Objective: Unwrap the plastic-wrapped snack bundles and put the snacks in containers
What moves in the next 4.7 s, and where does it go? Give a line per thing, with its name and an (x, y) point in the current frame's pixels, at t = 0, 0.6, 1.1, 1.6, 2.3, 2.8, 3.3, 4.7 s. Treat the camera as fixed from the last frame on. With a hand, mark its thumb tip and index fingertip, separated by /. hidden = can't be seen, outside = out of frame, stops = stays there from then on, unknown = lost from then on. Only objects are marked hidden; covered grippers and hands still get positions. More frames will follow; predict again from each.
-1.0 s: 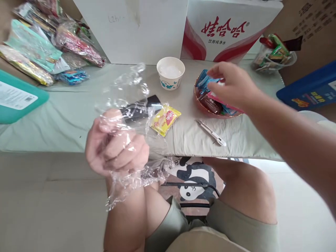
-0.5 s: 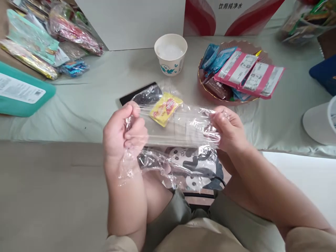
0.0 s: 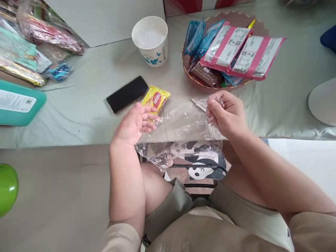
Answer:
clear plastic wrap sheet: (178, 133) (183, 126) (172, 126) (166, 130) (184, 114) (184, 118) (185, 132) (180, 134)
left hand: (149, 102)/(154, 112) (161, 127)/(151, 132) (126, 98)/(121, 114) (115, 95)/(119, 105) (161, 136)/(153, 115) (161, 134)/(152, 125) (151, 147)/(156, 149) (142, 113)/(142, 127)
right hand: (210, 98)/(212, 106) (215, 91)/(219, 99) (223, 94)/(228, 92) (196, 106)/(202, 112) unknown

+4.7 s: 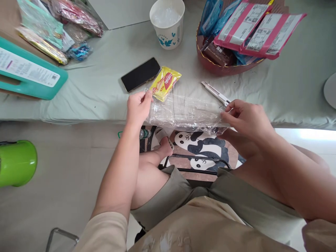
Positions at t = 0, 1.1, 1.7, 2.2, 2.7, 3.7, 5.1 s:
clear plastic wrap sheet: (186, 112) (184, 93) (169, 107) (173, 98) (174, 100) (176, 117) (188, 108)
left hand: (152, 89)/(151, 104) (147, 86)/(140, 96) (145, 95)/(136, 101) (145, 98)/(138, 100) (143, 93)/(137, 96) (146, 91)/(140, 100) (166, 119)/(162, 102)
right hand: (223, 114)/(226, 115) (238, 87)/(228, 76) (190, 123)/(193, 122) (182, 123)/(189, 107) (221, 94)/(217, 102) (222, 86)/(220, 86) (192, 114)/(199, 121)

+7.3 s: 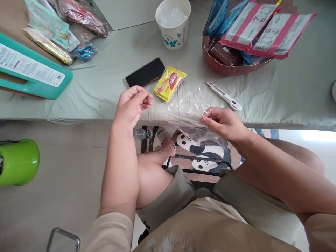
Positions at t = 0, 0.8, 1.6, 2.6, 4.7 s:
clear plastic wrap sheet: (190, 113) (210, 93) (206, 114) (216, 108) (202, 95)
left hand: (152, 93)/(149, 98) (198, 109)/(188, 107) (201, 88)/(199, 88) (193, 86)/(191, 84) (194, 87)/(187, 90)
right hand: (200, 120)/(203, 124) (216, 98)/(219, 103) (226, 101)/(220, 110) (223, 92)/(223, 89) unknown

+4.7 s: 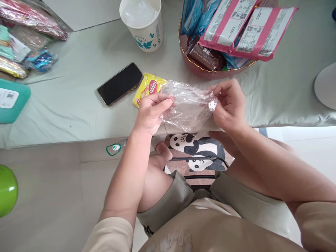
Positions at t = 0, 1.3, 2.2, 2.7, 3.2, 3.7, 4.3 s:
clear plastic wrap sheet: (186, 106) (184, 123) (197, 104) (195, 114) (185, 109) (184, 111) (186, 118)
left hand: (176, 100)/(170, 101) (184, 103)/(180, 94) (188, 107)/(178, 107) (178, 102)/(175, 101) (179, 108)/(176, 89) (181, 107)/(174, 84) (184, 122)/(191, 107)

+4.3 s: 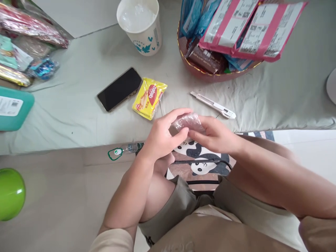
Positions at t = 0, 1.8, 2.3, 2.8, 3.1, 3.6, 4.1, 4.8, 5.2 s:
clear plastic wrap sheet: (187, 123) (135, 28) (134, 23) (132, 18) stops
plastic-wrapped red snack bundle: (36, 28) (36, 28) (27, 26) (60, 49) (130, 92) (171, 105) (166, 103) (178, 103) (155, 94)
white utility knife: (213, 105) (213, 105) (213, 105) (213, 105) (213, 105) (213, 105) (204, 105) (199, 112) (189, 122)
left hand: (185, 129)/(192, 113) (76, 93)/(106, 105) (67, 105)/(83, 110) (25, 106)/(52, 97) (71, 88)/(110, 79) (163, 91)/(157, 80) (174, 113)/(159, 89) (181, 118)/(180, 98) (157, 101)/(143, 89)
right hand: (186, 135)/(180, 135) outside (40, 51)/outside (43, 86)/outside (125, 122)/(93, 78) (178, 125)/(176, 114) (210, 109)/(212, 109) (196, 109)/(193, 123) (185, 127)/(189, 138)

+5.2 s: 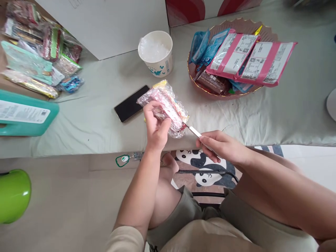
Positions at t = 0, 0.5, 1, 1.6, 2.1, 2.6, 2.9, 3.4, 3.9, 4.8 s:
plastic-wrapped red snack bundle: (167, 109) (167, 111) (194, 121) (183, 116) (198, 137) (193, 122) (192, 118) (201, 118) (185, 129) (202, 123)
white utility knife: (198, 135) (212, 114) (212, 115) (212, 118) stops
left hand: (171, 117)/(159, 105) (153, 115)/(151, 102) (199, 137)/(191, 113) (183, 118)/(167, 98) (199, 149)/(197, 112) (200, 133)/(185, 106) (200, 128)/(183, 105) (192, 130)/(184, 141) (160, 126)/(161, 137) (168, 121)/(155, 112)
right hand: (195, 140)/(198, 150) (215, 121)/(219, 127) (205, 129)/(205, 124) (214, 150)/(213, 153) (216, 119)/(219, 124) (204, 135)/(213, 127) (217, 122)/(221, 129) (196, 147)/(195, 150) unknown

